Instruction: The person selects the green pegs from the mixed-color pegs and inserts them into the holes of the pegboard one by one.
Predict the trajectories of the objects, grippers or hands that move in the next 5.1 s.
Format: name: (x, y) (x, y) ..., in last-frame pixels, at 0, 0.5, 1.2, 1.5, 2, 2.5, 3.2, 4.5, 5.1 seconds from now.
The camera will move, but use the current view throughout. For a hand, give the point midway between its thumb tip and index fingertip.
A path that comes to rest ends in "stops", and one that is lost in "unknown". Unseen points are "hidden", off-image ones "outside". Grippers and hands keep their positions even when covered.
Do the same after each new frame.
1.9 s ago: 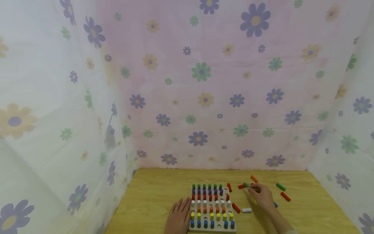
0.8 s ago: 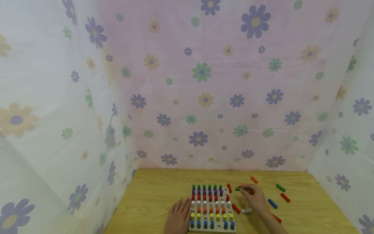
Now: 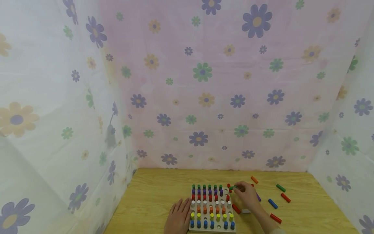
right hand: (230, 187) (226, 187) (225, 187) (223, 187) (221, 187) (222, 188) (241, 192) (280, 187) (280, 187)

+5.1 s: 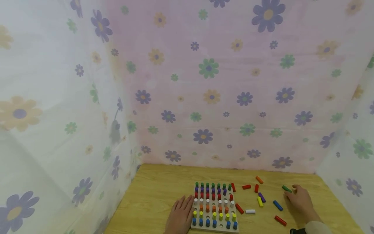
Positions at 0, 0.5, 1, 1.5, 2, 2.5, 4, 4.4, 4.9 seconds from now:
green wooden peg: (287, 189) (287, 189) (287, 190) (286, 190) (286, 188) (278, 184) (253, 192) (246, 192) (240, 192)
right hand: (286, 189) (284, 190) (283, 191) (282, 194) (282, 189) (273, 186) (247, 192) (241, 192) (235, 190)

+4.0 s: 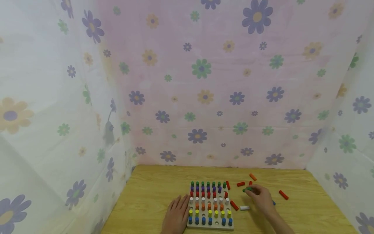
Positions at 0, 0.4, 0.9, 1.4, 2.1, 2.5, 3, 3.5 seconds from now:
green wooden peg: (247, 189) (240, 189) (234, 189) (228, 190) (227, 190) (226, 190) (226, 189) hidden
right hand: (242, 190) (236, 189) (230, 187) (226, 188) (224, 189) (224, 189) (222, 188) unknown

